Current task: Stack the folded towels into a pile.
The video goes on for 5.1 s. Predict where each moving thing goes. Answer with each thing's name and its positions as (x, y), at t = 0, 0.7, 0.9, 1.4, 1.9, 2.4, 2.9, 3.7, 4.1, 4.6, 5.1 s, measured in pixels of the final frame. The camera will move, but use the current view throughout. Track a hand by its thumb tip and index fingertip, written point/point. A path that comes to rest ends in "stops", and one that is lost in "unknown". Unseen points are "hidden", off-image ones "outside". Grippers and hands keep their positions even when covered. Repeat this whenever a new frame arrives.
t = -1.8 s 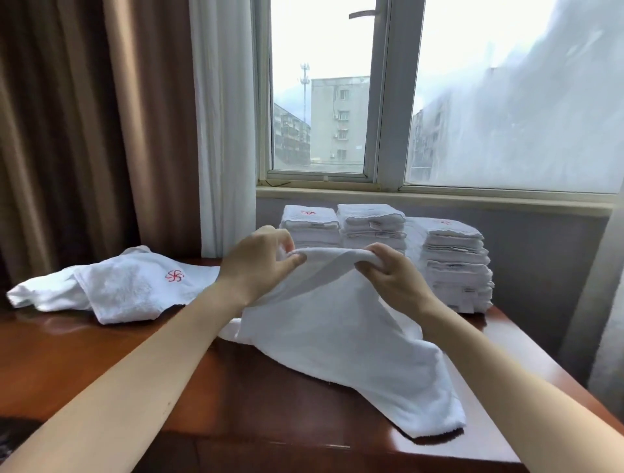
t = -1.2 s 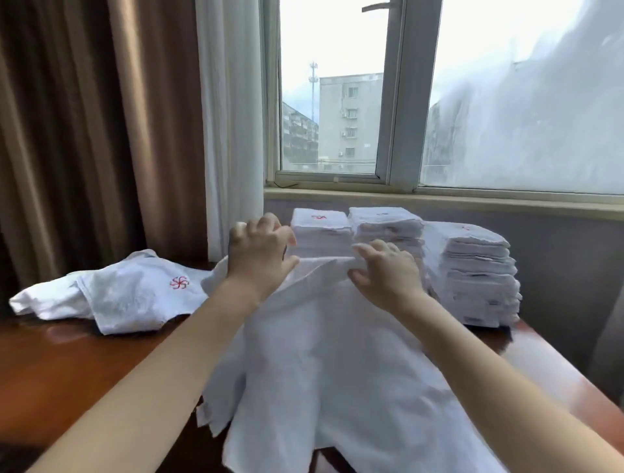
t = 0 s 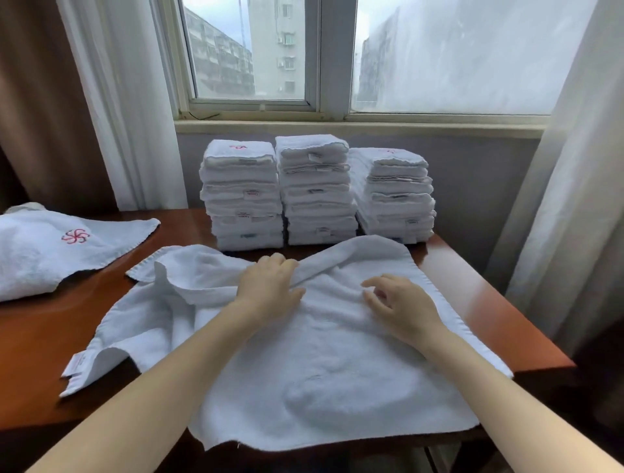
white towel with red flower logo: (297, 341) (306, 316) (305, 318) (303, 339) (291, 343) (303, 337) (279, 319) (280, 311) (276, 297) (271, 296) (226, 305)
left hand: (303, 284)/(295, 261) (299, 233)/(313, 217) (301, 224)/(312, 213) (328, 281)/(340, 281) (344, 306)/(342, 289) (359, 286)/(355, 264) (369, 274)/(370, 261) (154, 272)/(161, 261) (144, 276)/(151, 263) (160, 261)/(164, 262) (75, 249)/(81, 259)
right hand: (366, 289)/(362, 282) (343, 238)/(335, 237) (383, 247)/(384, 240) (417, 245)/(401, 249) (384, 290)/(386, 294) (385, 278)/(385, 259) (398, 271)/(394, 248) (188, 264)/(180, 249) (159, 273)/(177, 264) (168, 256)/(171, 259) (132, 196)/(135, 205)

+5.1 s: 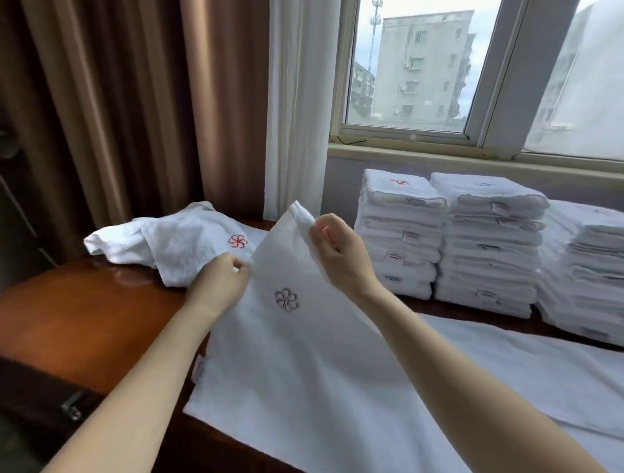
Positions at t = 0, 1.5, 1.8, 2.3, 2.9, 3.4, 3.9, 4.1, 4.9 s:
white towel with red flower logo: (375, 366) (402, 388) (400, 401) (434, 422) (433, 389) (427, 357) (414, 355) (414, 355) (396, 361)
left hand: (247, 263)/(248, 272) (361, 327)/(352, 301) (352, 345)/(352, 320) outside/(324, 433) (265, 328)/(286, 314) (283, 309)/(301, 297) (249, 299)/(256, 301) (254, 295)/(258, 290) (489, 374)/(510, 352)
right hand: (311, 227)/(313, 238) (407, 337)/(414, 314) (414, 351)/(405, 326) outside/(336, 413) (417, 330)/(397, 325) (384, 314)/(372, 307) (384, 317)/(371, 308) (383, 318)/(371, 310) (546, 392)/(525, 364)

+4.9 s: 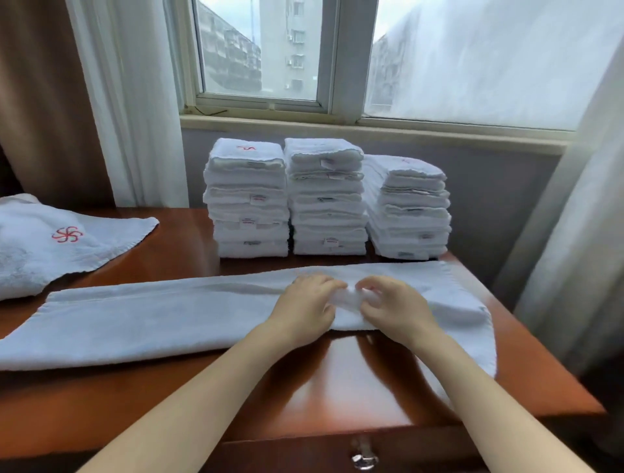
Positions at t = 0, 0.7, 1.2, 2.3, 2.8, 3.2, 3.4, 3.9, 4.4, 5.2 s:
white towel with red flower logo: (253, 314) (277, 311) (290, 301) (292, 312) (294, 314) (287, 316) (284, 317) (261, 320) (186, 319) (207, 311)
left hand: (328, 303)/(344, 281) (412, 298)/(398, 300) (392, 264)/(394, 256) (421, 315)/(429, 283) (422, 314)/(436, 294) (436, 331)/(431, 293) (430, 307)/(431, 295) (319, 208)/(359, 230) (257, 287)/(263, 291) (279, 295)/(280, 275)
right hand: (368, 304)/(355, 287) (416, 323)/(416, 293) (473, 272)/(469, 259) (472, 285)/(470, 280) (483, 291)/(471, 280) (455, 301)/(465, 302) (454, 291)/(452, 284) (325, 240)/(341, 197) (288, 270)/(275, 255) (298, 298)/(306, 274)

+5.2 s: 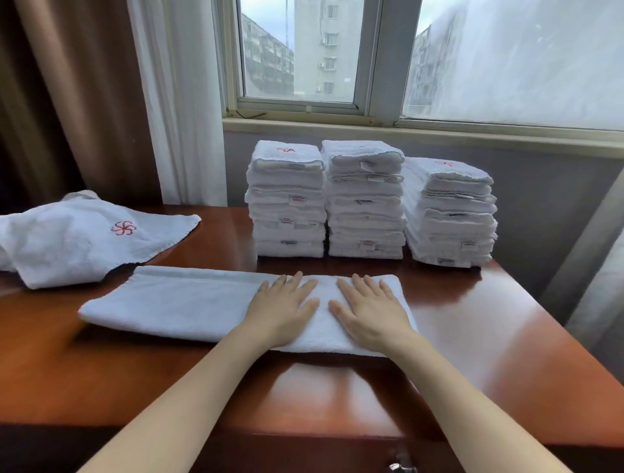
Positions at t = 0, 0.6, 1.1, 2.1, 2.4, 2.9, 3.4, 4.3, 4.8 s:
white towel with red flower logo: (244, 307) (290, 317) (306, 315) (346, 315) (371, 316) (375, 318) (374, 322) (320, 332) (325, 336)
left hand: (314, 295)/(314, 276) (269, 288)/(270, 273) (166, 308)/(127, 299) (336, 217)/(337, 219) (384, 233)/(399, 244) (366, 299)/(357, 276) (373, 306)/(364, 275) (299, 304)/(285, 277) (275, 343)/(291, 301)
right hand: (332, 299)/(339, 276) (313, 298)/(314, 271) (200, 317)/(206, 291) (337, 227)/(323, 233) (395, 280)/(405, 243) (427, 297)/(423, 247) (404, 288)/(397, 272) (354, 341)/(364, 289) (363, 352)/(358, 302)

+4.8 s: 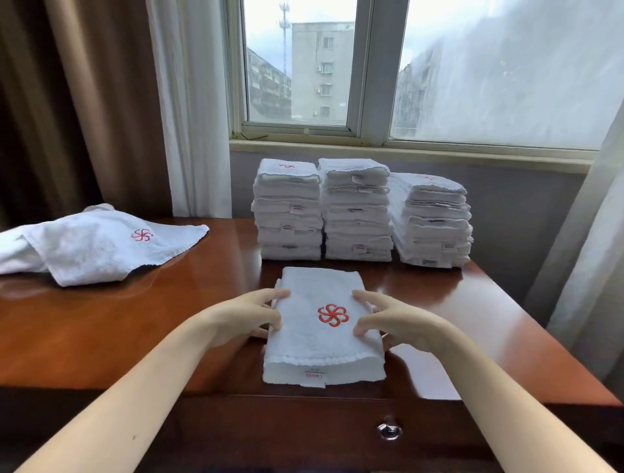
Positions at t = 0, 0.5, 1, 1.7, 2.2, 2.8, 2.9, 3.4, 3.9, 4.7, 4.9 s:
white towel with red flower logo: (323, 324) (324, 325) (310, 284) (286, 137) (287, 150) (285, 157) stops
white towel with red flower logo: (105, 246) (105, 246) (105, 246) (105, 246) (105, 246) (105, 246) (105, 246) (105, 246) (105, 246) (122, 251) (172, 256)
left hand: (279, 325)/(293, 292) (281, 333)/(297, 293) (263, 309)/(276, 246) (251, 144)/(257, 103) (261, 148)/(262, 123) (267, 156)/(273, 155) (265, 160)/(266, 155) (162, 255)/(165, 237) (116, 283)/(97, 253) (112, 255)/(114, 253) (170, 239)/(173, 238)
right hand: (355, 332)/(351, 293) (356, 338)/(342, 290) (351, 322)/(339, 247) (317, 151)/(308, 106) (314, 154)/(306, 131) (300, 147)/(307, 154) (287, 144)/(290, 144) (193, 230)/(183, 222) (144, 274)/(133, 247) (177, 217)/(172, 224) (227, 207)/(228, 222)

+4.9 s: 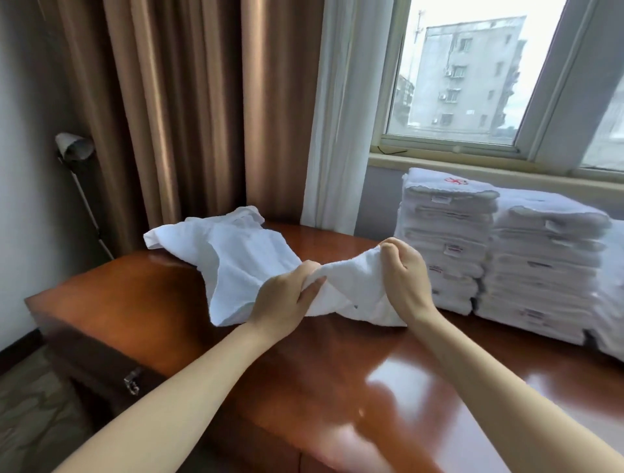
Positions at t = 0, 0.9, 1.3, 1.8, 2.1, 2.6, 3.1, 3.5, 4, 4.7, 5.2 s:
white towel with red flower logo: (312, 283) (435, 422) (418, 408) (420, 422) (427, 428) (470, 318) (490, 400) (479, 401) (504, 412) (573, 457) (567, 438)
left hand: (323, 273)/(320, 267) (458, 367)/(451, 368) (363, 316)/(372, 304) (390, 315)/(387, 313) (396, 294)/(393, 299) (412, 238)/(414, 238) (448, 392)/(433, 405) (514, 433)/(508, 399) (547, 443)/(545, 404) (508, 378)/(520, 374) (389, 348)/(374, 322)
right hand: (388, 247)/(385, 265) (509, 366)/(486, 338) (462, 333)/(435, 334) (505, 361)/(492, 364) (521, 387)/(523, 393) (611, 283)/(611, 285) outside (574, 428)/(546, 394) (600, 449)/(581, 411) (580, 409)/(565, 376) (419, 317)/(431, 296)

